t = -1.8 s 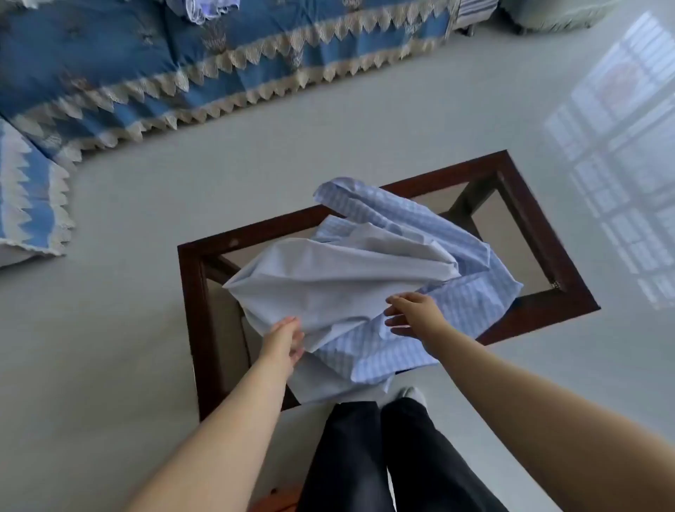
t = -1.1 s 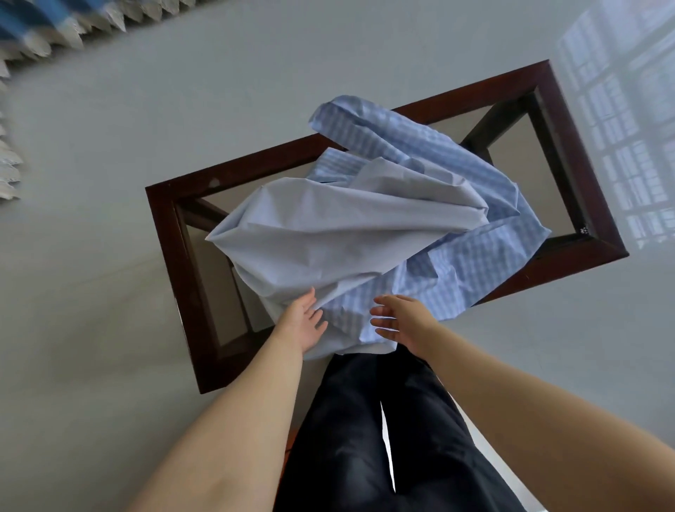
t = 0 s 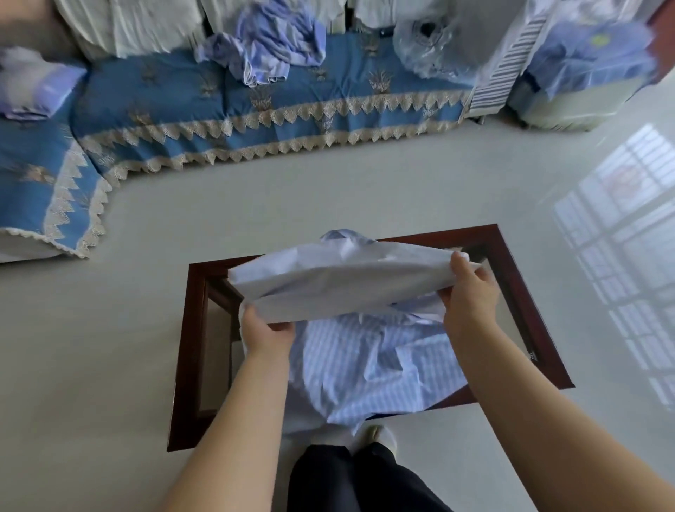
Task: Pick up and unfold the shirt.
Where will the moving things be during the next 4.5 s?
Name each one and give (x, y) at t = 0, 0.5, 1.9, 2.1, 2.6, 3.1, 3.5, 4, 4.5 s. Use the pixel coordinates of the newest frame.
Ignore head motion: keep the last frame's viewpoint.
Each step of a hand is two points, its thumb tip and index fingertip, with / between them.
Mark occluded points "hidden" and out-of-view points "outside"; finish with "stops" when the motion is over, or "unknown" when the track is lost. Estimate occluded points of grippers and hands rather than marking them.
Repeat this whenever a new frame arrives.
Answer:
light blue checked shirt: (359, 322) (408, 299) (367, 272) (372, 286) (363, 294) (369, 301) (376, 348) (374, 339) (365, 329)
left hand: (261, 292)/(266, 284) (307, 230)/(316, 226) (271, 72)/(285, 69) (283, 96)/(293, 66) (291, 177)/(270, 192) (234, 267)/(233, 268) (272, 252)/(285, 278) (387, 255)/(377, 227) (303, 259)/(286, 233)
right hand: (456, 253)/(452, 265) (457, 234)/(449, 235) (440, 189)/(443, 188) (422, 186)/(441, 177) (452, 163)/(445, 180) (405, 187)/(409, 207) (377, 328)/(387, 339) (365, 237)/(384, 250) (374, 358)/(400, 356)

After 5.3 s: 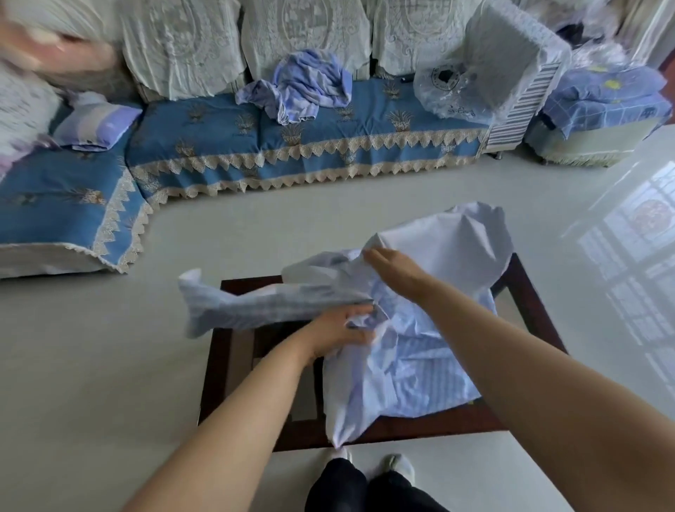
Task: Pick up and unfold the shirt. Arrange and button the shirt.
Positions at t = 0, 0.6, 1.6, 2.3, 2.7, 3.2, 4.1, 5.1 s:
light blue checked shirt: (395, 322) (369, 312) (386, 345) (383, 342) (376, 346) (373, 346) (359, 352) (355, 346)
left hand: (378, 334)/(379, 308) (324, 352)/(345, 353) (386, 333)/(384, 293) (328, 316)/(319, 286) (317, 320)/(304, 280) (314, 333)/(312, 312) (327, 337)/(301, 317) (275, 310)/(277, 326)
right hand: (363, 251)/(362, 259) (350, 340)/(350, 343) (387, 308)/(374, 298) (444, 330)/(434, 328) (361, 408)/(365, 381) (375, 378)/(376, 396) (368, 320)/(355, 308) (413, 288)/(408, 264)

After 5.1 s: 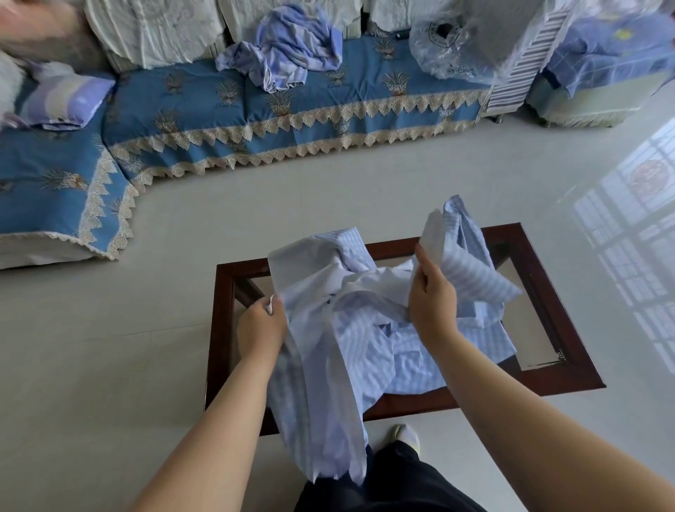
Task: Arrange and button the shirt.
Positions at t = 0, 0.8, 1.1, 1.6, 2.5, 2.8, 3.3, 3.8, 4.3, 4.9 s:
light blue checked shirt: (364, 333) (372, 341) (372, 343) (375, 347) (374, 350) (369, 351) (371, 356) (357, 345) (354, 339) (372, 338)
left hand: (276, 298)/(279, 314) (252, 251)/(254, 223) (250, 270)/(277, 253) (254, 222)/(271, 243) (257, 222)/(262, 226) (270, 219)/(283, 224) (242, 209)/(234, 241) (210, 233)/(215, 264) (237, 191)/(248, 203) (258, 210)/(250, 262)
right hand: (424, 270)/(418, 243) (357, 227)/(368, 208) (354, 214)/(358, 219) (299, 233)/(316, 234) (263, 290)/(286, 284) (276, 258)/(273, 231) (269, 268)/(273, 266) (246, 253)/(238, 250) (225, 195)/(227, 176) (251, 197)/(258, 204)

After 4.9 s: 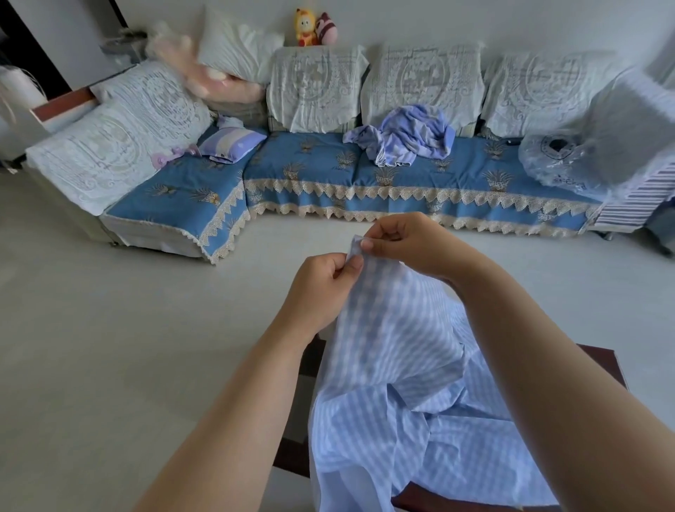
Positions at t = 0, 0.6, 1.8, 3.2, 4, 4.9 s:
light blue checked shirt: (417, 380) (414, 331) (379, 295) (378, 358) (432, 365) (416, 359)
left hand: (359, 254)/(343, 287) (353, 255)/(342, 227) (289, 223)/(283, 213) (347, 219)/(337, 210) (337, 407)/(338, 397) (287, 280)/(275, 287)
right hand: (357, 244)/(360, 250) (375, 120)/(384, 142) outside/(528, 32) (355, 229)/(359, 237) (472, 197)/(461, 210) (492, 219)/(485, 224)

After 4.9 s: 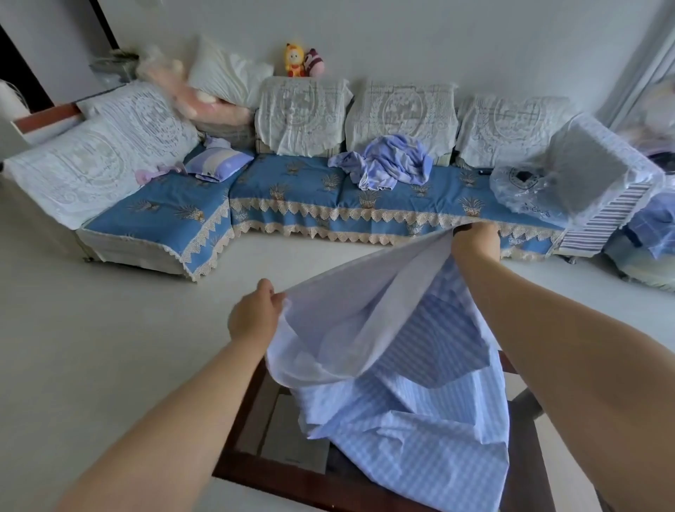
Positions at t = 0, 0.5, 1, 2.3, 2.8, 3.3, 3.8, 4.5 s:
light blue checked shirt: (401, 364) (379, 352) (379, 344) (344, 321) (342, 325) (331, 343) (334, 335) (324, 324)
left hand: (279, 290)/(267, 297) (229, 316)/(230, 333) (254, 324)/(256, 350) (140, 270)/(137, 280) (136, 279)/(135, 268) (332, 206)/(323, 206) (303, 196)/(300, 212) (278, 164)/(284, 180)
right hand: (467, 235)/(460, 240) (424, 222)/(419, 231) (416, 214)/(410, 218) (397, 190)/(399, 194) (392, 200)/(390, 207) (326, 190)/(330, 200) (305, 198)/(307, 207) (308, 217)/(321, 229)

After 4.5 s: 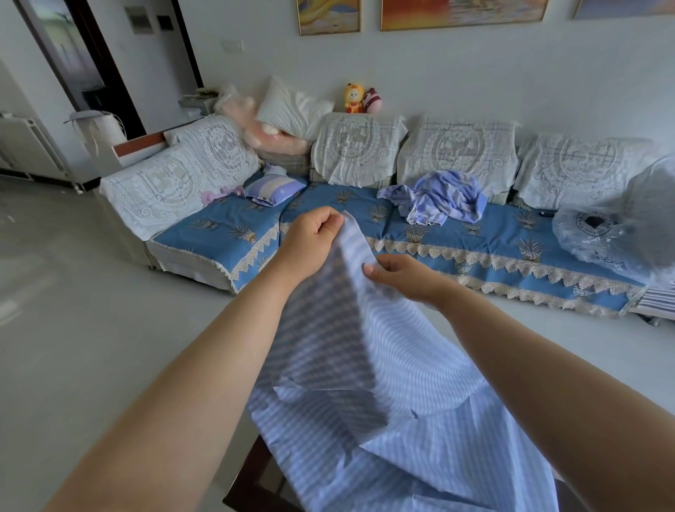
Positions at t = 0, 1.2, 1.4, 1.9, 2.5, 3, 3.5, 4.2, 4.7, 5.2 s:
light blue checked shirt: (369, 385) (383, 354) (397, 332) (370, 367) (392, 346) (375, 370) (379, 396) (404, 456) (394, 437) (408, 405)
left hand: (337, 214)/(342, 229) (252, 200)/(258, 223) (228, 163)/(239, 186) (250, 163)/(255, 185) (216, 211)/(229, 230) (227, 203)/(236, 218) (328, 224)/(312, 205) (433, 349)/(397, 340) (391, 280)/(367, 293) (353, 221)/(346, 234)
right hand: (361, 267)/(374, 281) (412, 251)/(439, 261) (408, 212)/(446, 214) (395, 308)/(406, 328) (428, 233)/(454, 247) (432, 294)/(443, 314) (450, 298)/(444, 306) (429, 342)/(435, 357) (428, 340)/(411, 357) (436, 343)/(462, 338)

